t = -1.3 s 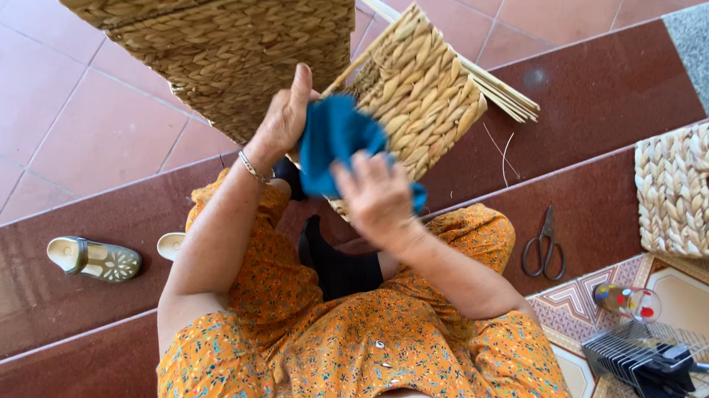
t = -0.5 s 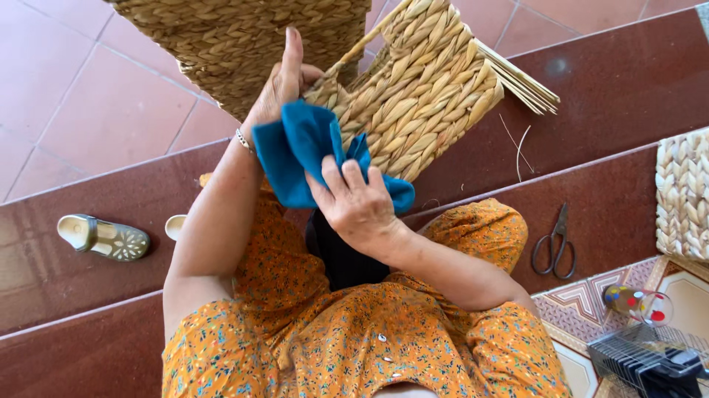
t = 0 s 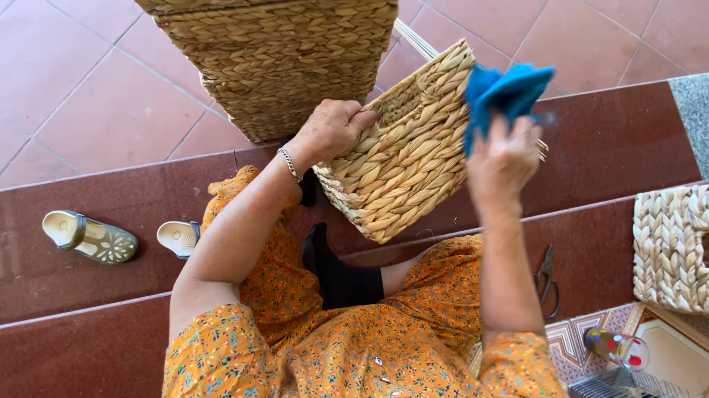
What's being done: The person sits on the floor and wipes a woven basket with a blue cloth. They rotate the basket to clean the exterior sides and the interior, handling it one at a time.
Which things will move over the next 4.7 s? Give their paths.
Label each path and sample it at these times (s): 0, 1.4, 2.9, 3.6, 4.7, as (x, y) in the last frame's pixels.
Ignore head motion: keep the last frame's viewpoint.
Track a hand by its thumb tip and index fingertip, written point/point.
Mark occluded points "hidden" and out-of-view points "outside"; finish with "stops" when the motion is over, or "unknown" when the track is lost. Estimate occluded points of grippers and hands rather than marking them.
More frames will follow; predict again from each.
small rectangular woven basket: (408, 142) (330, 156) (380, 154) (384, 142) (362, 153)
blue cloth: (501, 99) (370, 176) (319, 132) (314, 148) (465, 125)
left hand: (375, 115)/(361, 124) (343, 88)/(334, 80) (305, 88)/(298, 102) (303, 77)/(298, 89) (263, 62)/(289, 104)
right hand: (473, 135)/(486, 116) (374, 203)/(378, 185) (322, 184)/(325, 153) (335, 187)/(323, 164) (441, 147)/(454, 127)

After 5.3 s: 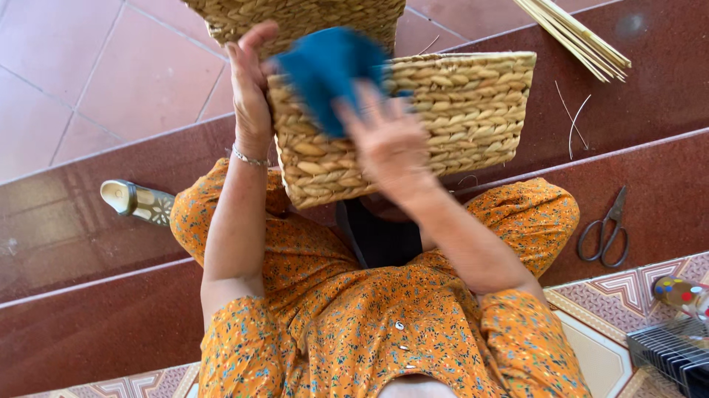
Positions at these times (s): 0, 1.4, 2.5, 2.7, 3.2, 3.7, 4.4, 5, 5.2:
small rectangular woven basket: (399, 124) (394, 133) (390, 96) (410, 89) (390, 88) (395, 86) (396, 91) (391, 85) (397, 88)
blue cloth: (335, 75) (510, 117) (515, 126) (432, 110) (520, 116) (312, 125) (309, 125) (455, 94) (329, 123)
left hand: (229, 47)/(273, 29) (228, 40)/(212, 19) (288, 55)/(256, 23) (327, 134)/(271, 82) (321, 120)/(265, 85) (271, 113)/(263, 80) (260, 117)/(263, 78) (310, 116)/(259, 81) (292, 110)/(261, 79)
right hand: (374, 127)/(356, 101) (482, 143)/(501, 120) (492, 144)/(511, 124) (410, 158)/(422, 132) (498, 134)/(515, 112) (347, 174)/(329, 146) (329, 174)/(315, 149) (434, 136)/(447, 110) (342, 171)/(330, 142)

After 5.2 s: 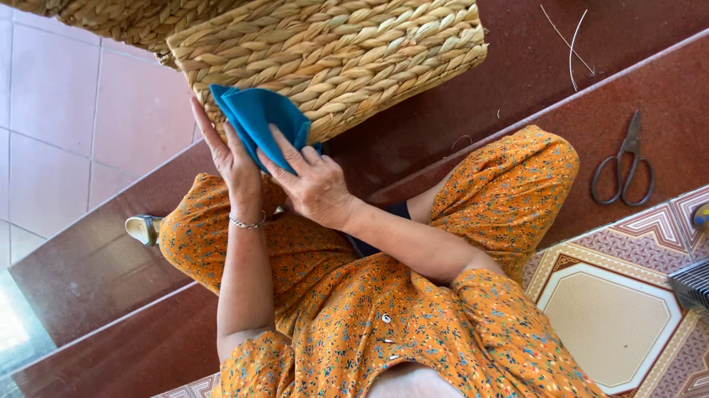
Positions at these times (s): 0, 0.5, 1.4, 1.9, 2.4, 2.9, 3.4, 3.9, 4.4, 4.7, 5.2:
small rectangular woven basket: (330, 66) (325, 63) (350, 81) (351, 80) (346, 77) (333, 72) (338, 67) (335, 79) (346, 74) (343, 84) (352, 74)
blue cloth: (263, 124) (496, 65) (478, 51) (286, 114) (406, 68) (414, 24) (236, 40) (452, 33) (282, 140) (475, 83) (304, 136)
left hand: (229, 120)/(189, 99) (266, 161)/(205, 114) (268, 113)/(235, 97) (266, 126)/(234, 105) (252, 125)/(232, 105) (278, 138)/(232, 110) (279, 135)/(233, 108) (272, 137)/(232, 111) (263, 138)/(248, 120) (263, 132)/(244, 111) (263, 128)/(247, 108)
right hand: (294, 168)/(267, 143) (488, 69)/(499, 46) (476, 47)/(486, 20) (326, 137)/(305, 121) (386, 80)/(398, 64) (408, 49)/(410, 24) (271, 75)/(251, 56) (444, 37)/(450, 13) (328, 169)/(311, 143) (468, 93)/(477, 69) (334, 164)/(318, 142)

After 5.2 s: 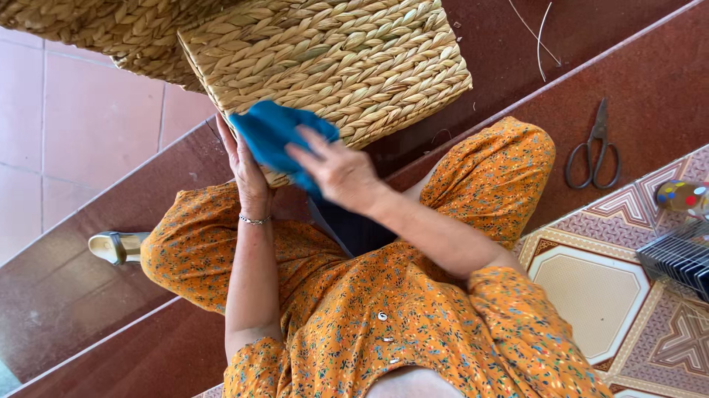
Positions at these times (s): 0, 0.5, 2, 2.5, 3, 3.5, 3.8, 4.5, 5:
small rectangular woven basket: (327, 69) (322, 71) (322, 73) (323, 64) (315, 61) (321, 46) (316, 51) (320, 59) (323, 57)
blue cloth: (282, 138) (377, 93) (433, 79) (316, 113) (386, 14) (269, 5) outside (389, 79) (257, 142)
left hand: (239, 132)/(220, 112) (235, 131)/(217, 112) (222, 138)/(222, 114) (231, 145)/(226, 123) (223, 140)/(215, 117) (237, 126)/(215, 106) (230, 123)/(212, 102) (227, 129)/(219, 107) (228, 132)/(225, 108)
right hand: (316, 165)/(298, 143) (375, 119)/(371, 97) (425, 93)/(425, 70) (345, 126)/(329, 109) (376, 32)/(374, 10) (308, 20)/(283, 0) outside (408, 101)/(398, 79) (290, 172)/(273, 147)

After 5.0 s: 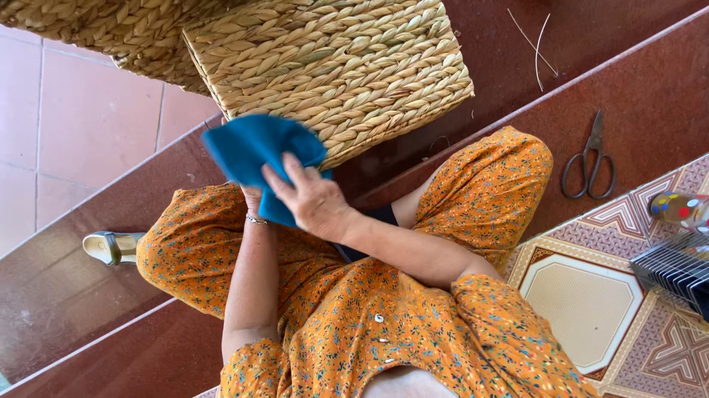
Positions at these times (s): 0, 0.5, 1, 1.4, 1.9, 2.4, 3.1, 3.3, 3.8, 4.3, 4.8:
small rectangular woven basket: (330, 75) (322, 80) (320, 80) (356, 108) (342, 86) (339, 88) (330, 82) (330, 90) (350, 85) (342, 86) (341, 83)
blue cloth: (264, 157) (452, 72) (471, 71) (508, 46) (285, 86) (490, 63) (437, 39) (469, 36) (249, 120) (401, 59) (417, 66)
left hand: (235, 146)/(233, 122) (228, 146)/(228, 122) (228, 150)/(240, 133) (266, 173)/(234, 142) (243, 158)/(217, 137) (247, 147)/(212, 122) (245, 153)/(214, 127) (251, 158)/(219, 132) (257, 166)/(232, 143) (246, 162)/(222, 135) (249, 155)/(223, 128)
right hand: (295, 187)/(279, 163) (457, 86)/(461, 63) (472, 62)/(474, 53) (515, 12)/outside (306, 123)/(290, 93) (475, 66)/(491, 35) (442, 71)/(440, 42) (450, 60)/(460, 41) (312, 143)/(282, 128) (381, 102)/(394, 71) (423, 102)/(427, 69)

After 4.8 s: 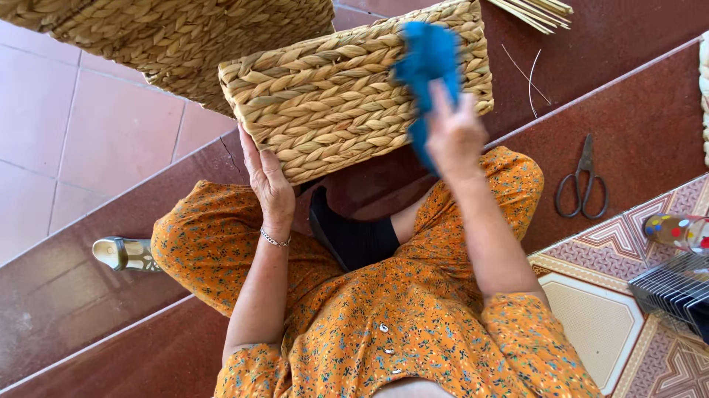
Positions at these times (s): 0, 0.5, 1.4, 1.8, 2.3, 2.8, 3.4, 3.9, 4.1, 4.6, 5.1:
small rectangular woven basket: (357, 91) (357, 85) (354, 81) (345, 79) (354, 62) (367, 100) (349, 86) (353, 96) (359, 103) (368, 108) (366, 114)
blue cloth: (428, 80) (285, 127) (287, 131) (477, 85) (479, 85) (489, 85) (482, 69) (482, 115) (454, 110) (364, 161) (425, 160)
left hand: (267, 151)/(244, 126) (259, 134)/(239, 108) (256, 129)/(235, 103) (261, 112)/(235, 86) (281, 126)/(246, 93) (279, 116)/(240, 74) (272, 120)/(249, 90) (267, 113)/(243, 90) (271, 113)/(247, 89) (274, 120)/(251, 93) (320, 187)/(317, 174)
right hand: (431, 113)/(437, 82) (319, 168)/(301, 139) (308, 174)/(291, 146) (470, 101)/(485, 72) (480, 73)/(488, 54) (495, 68)/(500, 48) (479, 71)/(489, 38) (479, 125)/(481, 102) (447, 143)/(445, 120) (374, 176)/(368, 156) (422, 160)/(425, 146)

